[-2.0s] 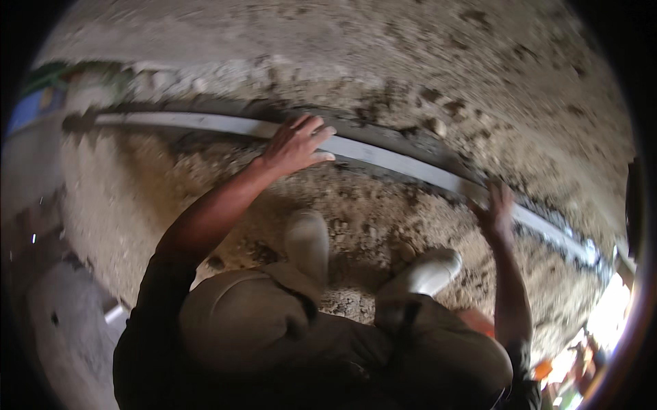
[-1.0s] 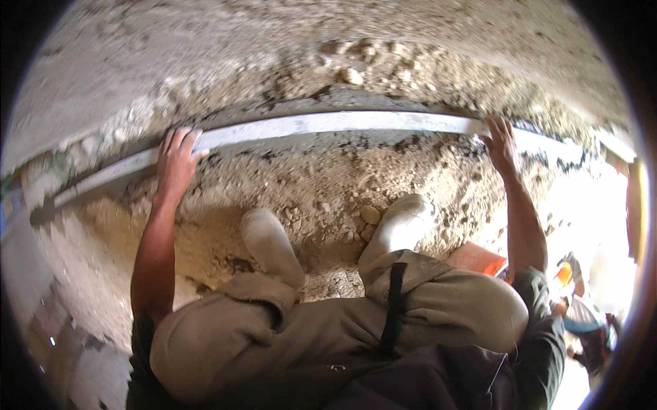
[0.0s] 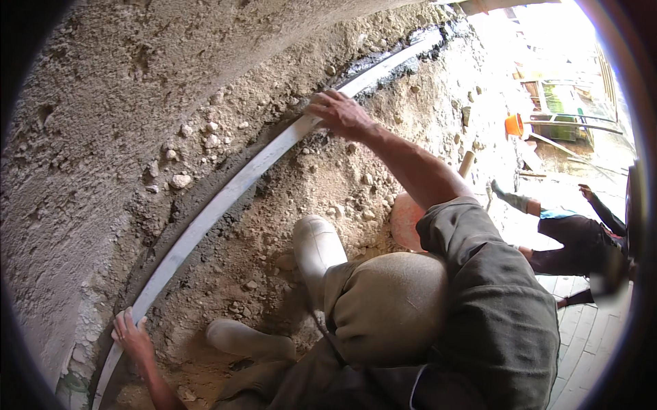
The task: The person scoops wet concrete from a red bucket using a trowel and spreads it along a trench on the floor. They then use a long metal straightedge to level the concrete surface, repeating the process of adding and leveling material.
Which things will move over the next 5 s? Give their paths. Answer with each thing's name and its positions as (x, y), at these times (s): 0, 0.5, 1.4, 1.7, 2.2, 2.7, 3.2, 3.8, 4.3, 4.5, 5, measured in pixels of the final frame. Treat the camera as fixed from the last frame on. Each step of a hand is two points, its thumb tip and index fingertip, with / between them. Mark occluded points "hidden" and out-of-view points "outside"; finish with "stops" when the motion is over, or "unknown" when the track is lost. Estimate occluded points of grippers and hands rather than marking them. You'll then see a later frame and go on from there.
long metal straightedge: (231, 191) (235, 190) (221, 206) (224, 197) (220, 208) (220, 204) (216, 200) (196, 211) (194, 214) (191, 231) (197, 232)
left hand: (140, 319)/(126, 308) (138, 321)/(124, 311) (134, 331)/(120, 320) (136, 320)/(123, 308) (135, 325)/(122, 313) (132, 327)/(119, 315) (132, 322)/(119, 309) (135, 304)/(124, 292) (135, 299)/(129, 287) (134, 314)/(127, 303) (141, 310)/(133, 297)
right hand: (314, 124)/(300, 108) (314, 131)/(301, 114) (302, 139)/(290, 125) (314, 127)/(302, 112) (310, 132)/(300, 120) (306, 132)/(295, 121) (309, 123)/(299, 110) (332, 103)/(322, 90) (339, 96)/(327, 84) (329, 109)/(317, 99) (340, 107)/(325, 98)

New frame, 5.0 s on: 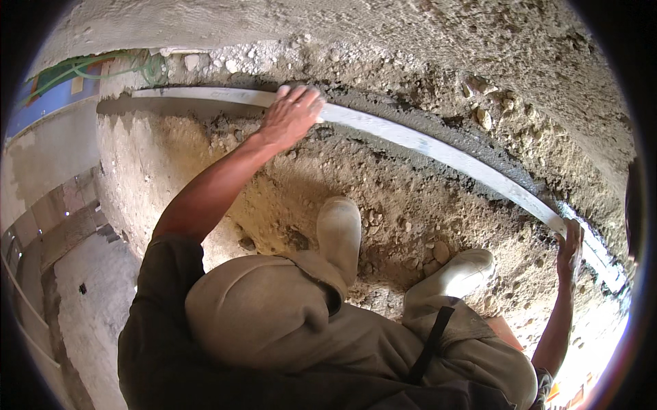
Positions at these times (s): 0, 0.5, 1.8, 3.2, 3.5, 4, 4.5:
long metal straightedge: (436, 150) (466, 166) (562, 220) hidden hidden hidden hidden
right hand: (566, 237)/(570, 221) (561, 243)/(568, 229) (576, 250)/(584, 239) unknown

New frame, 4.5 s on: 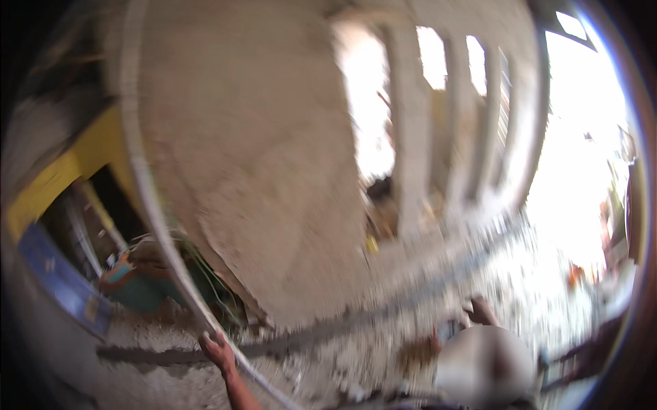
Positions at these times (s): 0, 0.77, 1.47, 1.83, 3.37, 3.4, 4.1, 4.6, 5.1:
long metal straightedge: (180, 272) (183, 293) (214, 290) (214, 290) (214, 290) (214, 290) (214, 290) (168, 298) (170, 288)
left hand: (216, 334)/(204, 334) (202, 327)/(181, 332) (388, 346)/(375, 341) (428, 331)/(419, 334) (504, 364)/(504, 366) (504, 369)/(505, 370) (315, 398)/outside (174, 326)/(158, 329) (179, 292)/(170, 305)
right hand: (461, 311)/(464, 300) outside outside (516, 394)/(515, 396) (474, 227)/(469, 226) (472, 233)/(466, 232) (470, 287)/(470, 285) (430, 300)/(428, 298) outside

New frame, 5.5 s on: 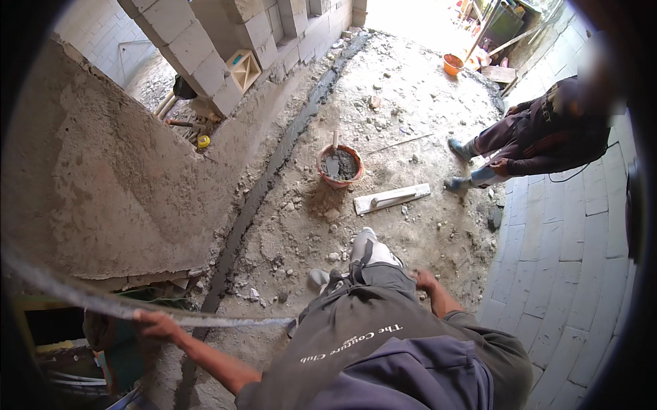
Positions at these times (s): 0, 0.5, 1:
long metal straightedge: (128, 310) (173, 144) (260, 62)
left hand: (134, 310)/(139, 312) (230, 147)/(223, 165) (329, 38)/(319, 52)
right hand: (410, 276)/(411, 276) (461, 236)/(461, 234) (465, 127)/(463, 122)

